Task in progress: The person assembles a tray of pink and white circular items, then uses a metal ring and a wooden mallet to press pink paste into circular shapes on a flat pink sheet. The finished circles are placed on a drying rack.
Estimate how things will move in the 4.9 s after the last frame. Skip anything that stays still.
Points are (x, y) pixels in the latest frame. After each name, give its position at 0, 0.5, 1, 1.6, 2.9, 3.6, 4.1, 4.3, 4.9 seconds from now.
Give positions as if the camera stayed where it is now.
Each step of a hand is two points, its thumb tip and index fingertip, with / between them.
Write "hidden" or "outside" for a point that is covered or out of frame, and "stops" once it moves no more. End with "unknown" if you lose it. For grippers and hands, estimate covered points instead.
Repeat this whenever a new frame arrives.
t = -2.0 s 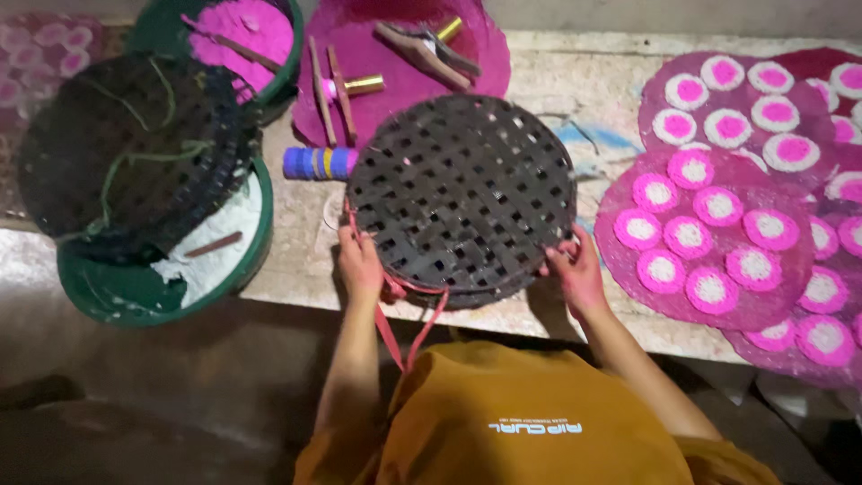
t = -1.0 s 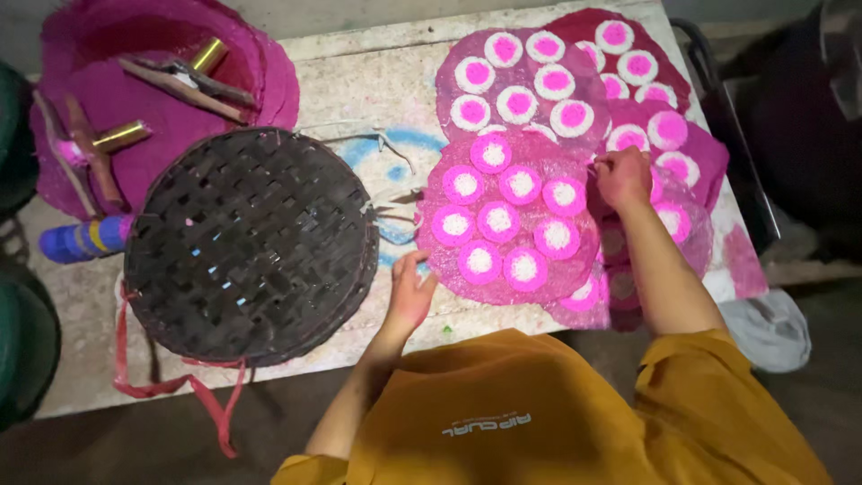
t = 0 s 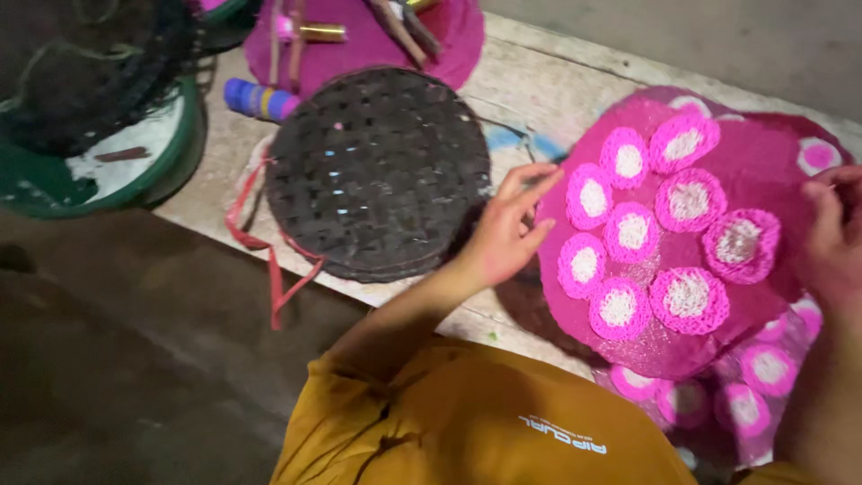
mesh sheet of pink rounds with white centres: (669, 236) (392, 174) (357, 155) (334, 132) stops
dark woven tray with green ribbon: (74, 61) (74, 61) (74, 61) (74, 61) (74, 61) (74, 61) (74, 61) (74, 61) (110, 45)
small purple plastic cup: hidden hidden hidden hidden (292, 90) (462, 169) (452, 193) stops
left hand: (549, 227)/(564, 170) (314, 196)/(306, 141) (284, 185)/(273, 134) (233, 189)/(221, 160) (299, 206)/(305, 204) (307, 210)/(308, 191) (294, 201)/(295, 184) (201, 150)/(184, 130) (56, 90)/(39, 109)
right hand: (815, 192)/(812, 197) (496, 118)/(500, 117) (458, 112)/(469, 100) (260, 88)/(252, 76) (288, 125)/(293, 73) (444, 196)/(466, 156) (435, 217)/(461, 175) (437, 191)/(466, 144) (426, 166)/(437, 132)

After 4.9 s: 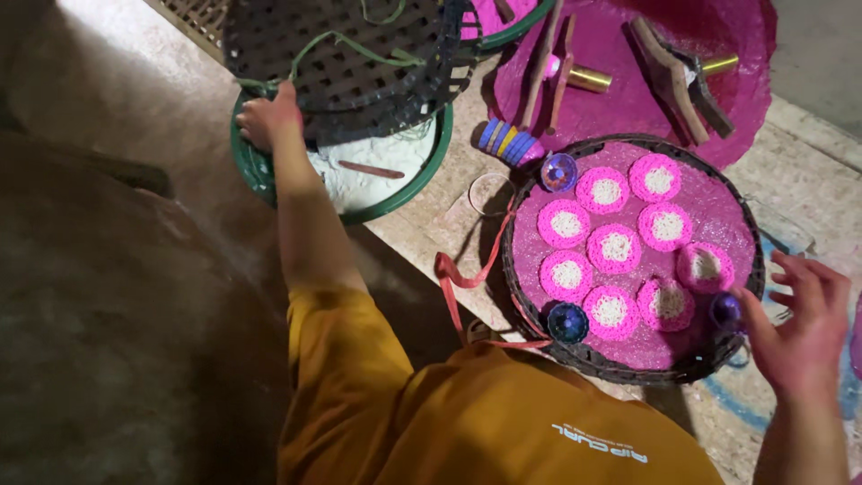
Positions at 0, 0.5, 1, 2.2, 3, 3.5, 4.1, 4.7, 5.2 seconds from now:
dark woven tray with green ribbon: (337, 40) (529, 90) (713, 287) (613, 161) (700, 257) (665, 275) (682, 282) stops
small purple plastic cup: (729, 310) (729, 310) hidden (760, 329) hidden hidden hidden hidden hidden
left hand: (288, 89)/(265, 104) (417, 160)/(410, 94) (561, 284)/(556, 255) (462, 222)/(460, 188) (530, 257)/(522, 234) (543, 269)/(534, 242) (538, 311)/(541, 283) (727, 393)/(752, 376) outside
right hand: (735, 292)/(775, 263) (800, 288)/(834, 242) (813, 387)/(850, 370) (790, 333)/(797, 324) (856, 344)/(854, 318) (773, 351)/(805, 340) (839, 393)/outside outside outside

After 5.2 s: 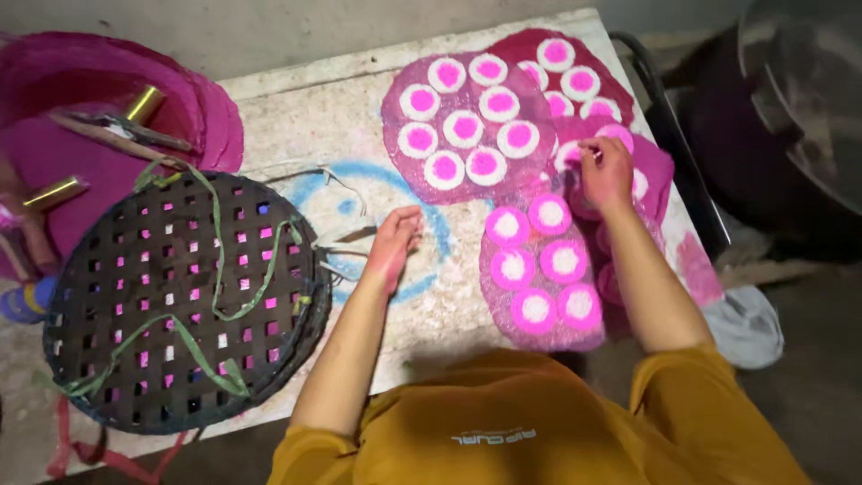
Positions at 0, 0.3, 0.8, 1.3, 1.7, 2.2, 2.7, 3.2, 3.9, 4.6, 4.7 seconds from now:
mauve mesh sheet of white rounds with pink centres: (466, 128) (475, 129) (495, 132) (455, 107) (209, 237) (165, 297) (113, 312) stops
small blue plastic cup: hidden hidden hidden hidden hidden hidden (44, 292) outside (67, 294) (37, 271) (37, 271)
small reddish-brown plastic cup: hidden hidden hidden hidden hidden hidden hidden hidden (91, 405) (112, 398) (121, 374)
left hand: (414, 219)/(420, 211) (415, 170)/(419, 180) (423, 139)/(413, 144) (346, 93)/(339, 94) (71, 274)/(74, 279) (98, 344)/(93, 348) (70, 280)/(64, 288) (57, 299)/outside (121, 410)/(8, 404) (137, 406)/(15, 406) (140, 400)/(12, 403)
right hand: (584, 152)/(584, 147) (575, 114)/(578, 117) (573, 117)/(579, 117) (519, 28)/(522, 32) (273, 134)/(278, 135) (277, 205)/(285, 204) (335, 231)/(338, 231) (248, 237)/(246, 220) (103, 269)/(99, 268) (105, 386)/(102, 376) (108, 352)/(108, 349)

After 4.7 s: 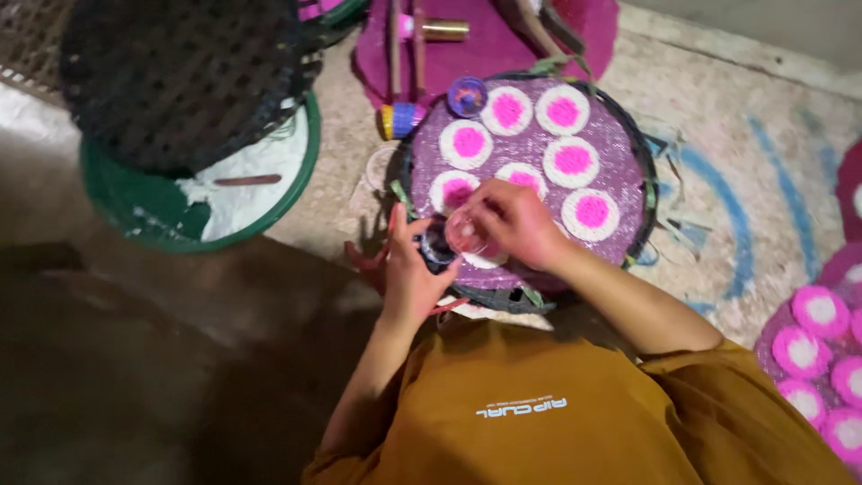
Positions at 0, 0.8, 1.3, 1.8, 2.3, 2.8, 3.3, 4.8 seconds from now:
mesh sheet of pink rounds with white centres: (815, 357) (815, 357) (815, 357) (815, 357) (815, 357) (815, 357) (815, 357) (828, 248)
dark woven tray with loose rim strip: (178, 67) (178, 67) (152, 52) (584, 166) (560, 177) (565, 180) (572, 189) (572, 189)
small reddish-brown plastic cup: (467, 232) (645, 198) (645, 198) hidden hidden hidden hidden hidden
left hand: (459, 262)/(401, 208) (156, 160)/(99, 172) (124, 132)/(112, 128) (418, 206)/(419, 169) (432, 201)/(424, 171) (425, 203)/(417, 173) (679, 307)/(675, 273) (715, 195)/(707, 188)
right hand: (476, 208)/(473, 205) (685, 178)/(706, 163) (681, 187)/(691, 179) (756, 210)/(753, 186) (680, 229)/(728, 206) (685, 236)/(744, 214) outside outside

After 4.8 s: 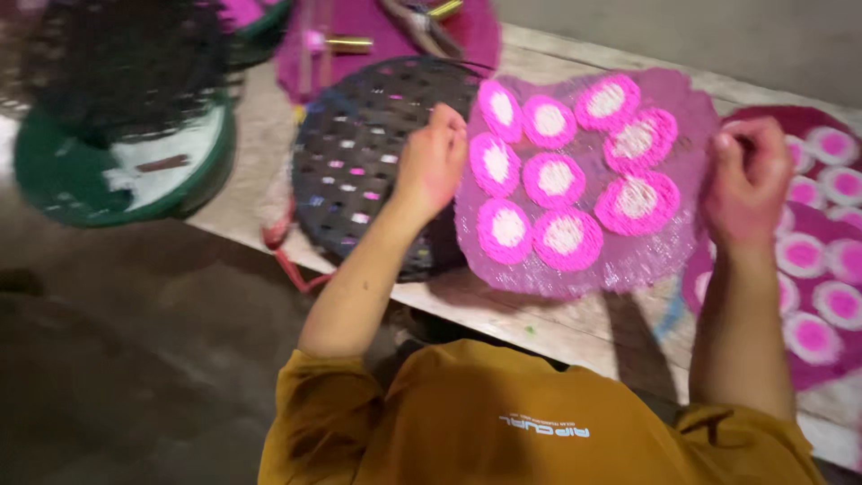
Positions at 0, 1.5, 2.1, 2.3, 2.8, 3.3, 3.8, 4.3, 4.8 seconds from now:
mesh sheet of pink rounds with white centres: (582, 182) (339, 128) stops
dark open-weave tray with blue rim: (121, 54) (121, 54) (121, 54) (121, 54) (121, 54) (121, 54) (121, 54) (106, 66) (74, 57)
small orange plastic cup: hidden (315, 133) (294, 118) (292, 127) (373, 73) (502, 132) (500, 166) stops
small blue plastic cup: hidden (314, 126) (280, 129) (260, 131) (366, 84) (367, 71) stops
small indigo plastic cup: hidden (335, 129) (315, 147) (304, 157) (324, 205) stops
left hand: (462, 134)/(456, 129) (315, 133)/(306, 111) (293, 145)/(258, 51) (283, 159)/(234, 68) (309, 220)/(273, 143) (266, 160)/(260, 143) (291, 94)/(287, 84) (91, 122)/(28, 122) (21, 118)/outside
right hand: (722, 140)/(721, 146) (532, 155)/(533, 158) (289, 113)/(295, 96) (298, 121)/(299, 115) (381, 66)/(385, 62) (517, 127)/(526, 118) (579, 185)/(591, 175) (589, 200)/(598, 195) (521, 135)/(526, 127)

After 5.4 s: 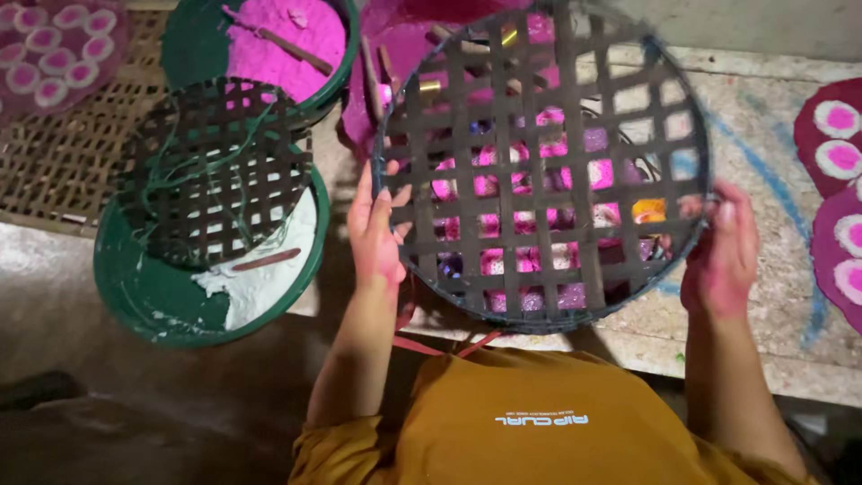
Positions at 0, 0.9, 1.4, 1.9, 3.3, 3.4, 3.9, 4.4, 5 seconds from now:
magenta mesh sheet of white rounds with pink centres: (840, 256) (840, 256) (840, 256) (845, 274) (570, 199) (565, 201) (546, 209) stops
dark open-weave tray with blue rim: (541, 164) (542, 209) (555, 226) stops
left hand: (386, 192)/(373, 157) (420, 213)/(408, 184) (791, 288)/(803, 254) (838, 226)/(810, 212) (462, 194)/(452, 192) (444, 206)/(431, 202) (405, 199)/(410, 169) (428, 183)/(436, 164) (429, 202)/(405, 166)
right hand: (724, 205)/(698, 185) (652, 260)/(680, 240) outside outside (686, 144)/(676, 145) (678, 155)/(671, 159) (746, 184)/(747, 177) (781, 208)/(783, 208) (576, 192)/(575, 141)

